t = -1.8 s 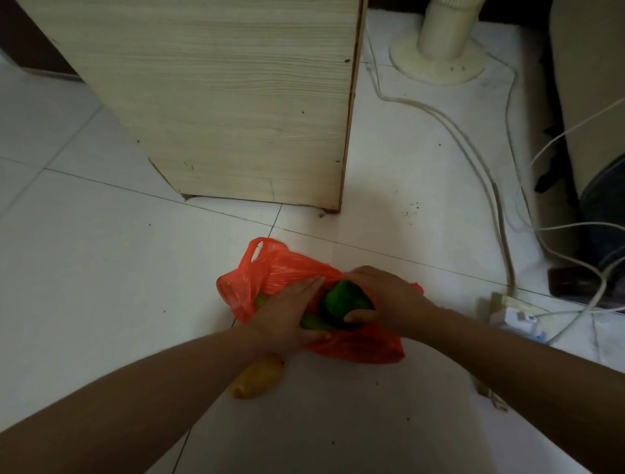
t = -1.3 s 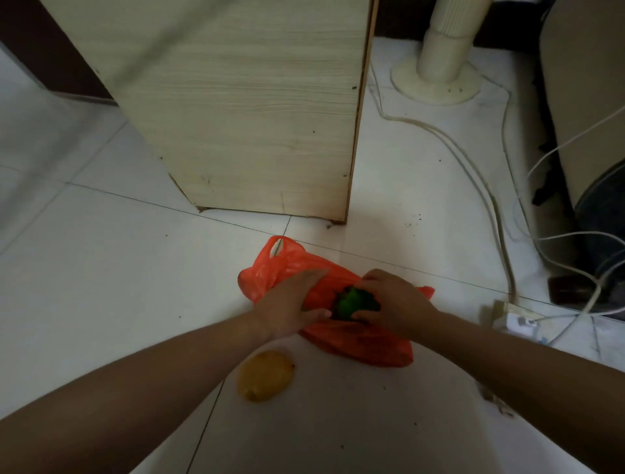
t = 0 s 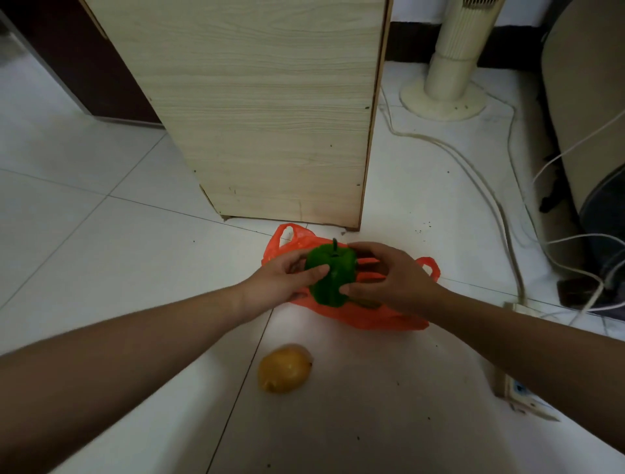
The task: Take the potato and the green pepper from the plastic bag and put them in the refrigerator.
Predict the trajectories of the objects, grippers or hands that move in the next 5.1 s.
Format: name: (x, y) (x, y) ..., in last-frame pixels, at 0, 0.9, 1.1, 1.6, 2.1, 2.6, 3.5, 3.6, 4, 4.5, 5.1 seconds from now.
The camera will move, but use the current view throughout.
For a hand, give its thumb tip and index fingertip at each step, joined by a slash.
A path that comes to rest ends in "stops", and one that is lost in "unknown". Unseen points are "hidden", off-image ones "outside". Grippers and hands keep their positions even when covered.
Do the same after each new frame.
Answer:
green bell pepper: (331, 274) (229, 339) (238, 301) outside hidden hidden hidden hidden hidden hidden hidden
yellow potato: (285, 368) (286, 364) (305, 307) outside hidden hidden hidden hidden hidden hidden hidden
left hand: (328, 269)/(332, 255) (233, 324)/(229, 315) (239, 285)/(238, 279) outside unknown
right hand: (339, 289)/(343, 244) (295, 383)/(276, 327) (307, 336)/(297, 273) outside unknown

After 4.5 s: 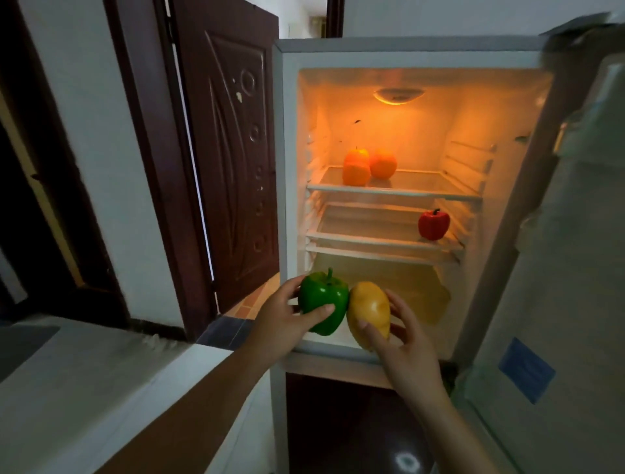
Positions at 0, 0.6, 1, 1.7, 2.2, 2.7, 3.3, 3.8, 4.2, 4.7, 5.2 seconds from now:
green bell pepper: (323, 302) (354, 253) (396, 225) (405, 218) (403, 210) (403, 210) (404, 218) stops
yellow potato: (369, 313) (404, 268) (431, 237) (435, 235) (396, 232) (363, 223) (379, 220) stops
left hand: (334, 309)/(316, 275) (360, 254)/(349, 235) (403, 228)/(391, 213) (410, 226)/(395, 208) (388, 219)/(388, 214) (360, 216)/(354, 208) (386, 223)/(376, 208) (386, 229)/(379, 207) (377, 229)/(371, 209) (359, 275)/(362, 261) (374, 367)/(386, 355)
right hand: (360, 323)/(382, 288) (395, 273)/(415, 249) (421, 238)/(444, 220) (427, 239)/(444, 223) (389, 237)/(401, 216) (403, 237)/(418, 217) (399, 233)/(413, 207) (401, 233)/(417, 206) (402, 245)/(418, 231) (366, 297)/(382, 280) (376, 400)/(401, 385)

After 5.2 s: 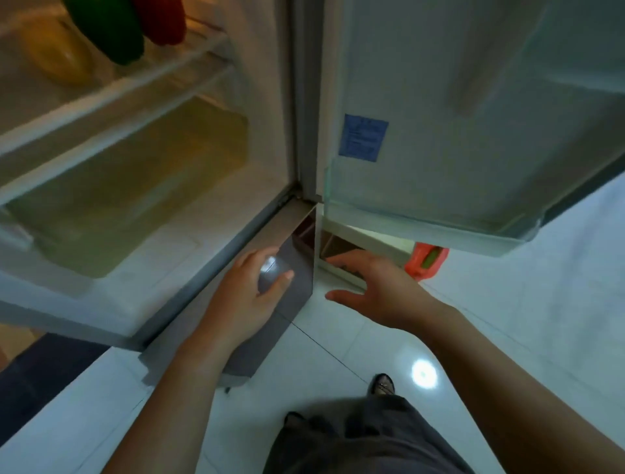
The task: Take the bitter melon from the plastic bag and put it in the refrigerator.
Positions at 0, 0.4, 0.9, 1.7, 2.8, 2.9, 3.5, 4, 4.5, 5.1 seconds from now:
left hand: (291, 268)/(281, 242) (445, 286)/(437, 257) outside outside/(624, 204) (470, 230)/(460, 230) (451, 239)/(443, 239) (425, 260)/(417, 255) (432, 266)/(414, 262) (431, 271)/(414, 266) (428, 277)/(412, 268)
right hand: (326, 293)/(324, 253) (473, 317)/(466, 281) outside outside (487, 226)/(477, 223) (469, 233)/(460, 231) (438, 245)/(430, 239) (431, 255)/(422, 251) (433, 261)/(426, 254) (437, 261)/(424, 251)

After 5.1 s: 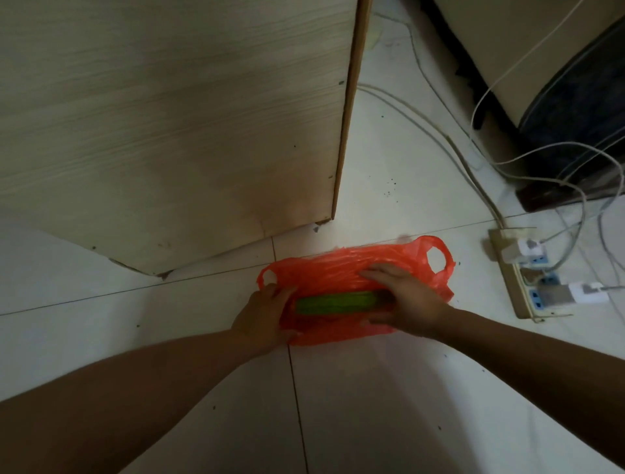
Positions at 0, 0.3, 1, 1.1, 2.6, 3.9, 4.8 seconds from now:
green bitter melon: (344, 303) (349, 289) (384, 265) (390, 262) (409, 246) (429, 303) (402, 295)
red plastic bag: (350, 288) (356, 281) (375, 247) (379, 243) (393, 241) (409, 269) (372, 283)
left hand: (303, 334)/(296, 283) (298, 314)/(301, 270) (340, 276)/(341, 227) (343, 275)/(344, 225) (350, 224)/(358, 196) (409, 252)/(403, 191) (380, 246)/(381, 222)
right hand: (363, 318)/(359, 267) (374, 314)/(369, 271) (351, 270)/(348, 236) (355, 268)/(351, 234) (370, 245)/(369, 212) (399, 202)/(394, 183) (422, 204)/(420, 161)

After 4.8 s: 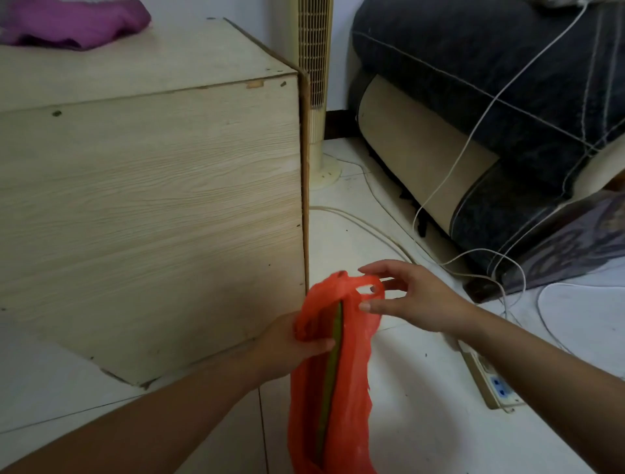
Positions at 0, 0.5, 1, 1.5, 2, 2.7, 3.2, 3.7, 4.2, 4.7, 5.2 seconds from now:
green bitter melon: (331, 376) (334, 328) (353, 303) (351, 344) (323, 334) (318, 337) (318, 331) (301, 377) (321, 398) (336, 399) (331, 378)
red plastic bag: (334, 376) (338, 330) (354, 316) (348, 351) (322, 340) (314, 355) (314, 352) (295, 384) (321, 398) (335, 405) (317, 392)
left hand: (336, 341)/(336, 321) (318, 297)/(310, 285) (326, 306)/(299, 288) (340, 367)/(346, 319) (310, 361)/(306, 310) (309, 375)/(307, 319) (310, 375)/(305, 323) (337, 322)/(327, 290) (336, 328)/(340, 315) (342, 361)/(351, 339) (331, 336)/(332, 320)
right hand: (359, 307)/(357, 274) (352, 355)/(357, 317) (367, 348)/(366, 317) (365, 369)/(349, 330) (370, 312)/(377, 274) (363, 309)/(366, 274) (366, 298)/(370, 272) (348, 320)/(343, 293) (342, 310)/(334, 293) (343, 304)/(336, 306) (345, 303)/(345, 281)

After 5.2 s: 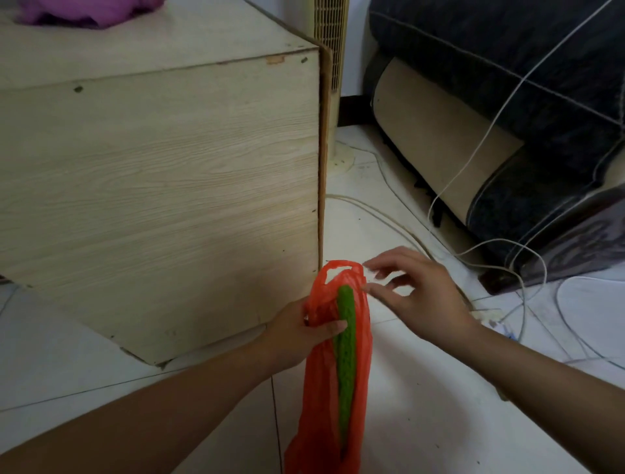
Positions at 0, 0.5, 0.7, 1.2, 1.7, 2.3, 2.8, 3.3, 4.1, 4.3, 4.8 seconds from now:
green bitter melon: (346, 364) (352, 362) (359, 317) (361, 296) (326, 271) (383, 271) (580, 157) hidden hidden hidden hidden
red plastic bag: (331, 376) (318, 378) (324, 393) (355, 381) (339, 385) stops
left hand: (346, 322)/(347, 306) (338, 338)/(335, 312) (321, 363)/(318, 325) (355, 326)/(335, 269) (340, 286)/(328, 259) (359, 306)/(352, 263) (473, 157)/(440, 185) unknown
right hand: (361, 290)/(362, 267) (360, 292)/(361, 278) (377, 261)/(378, 247) (377, 248)/(376, 233) (359, 309)/(362, 273) (380, 308)/(386, 278) (624, 254)/(596, 176) unknown

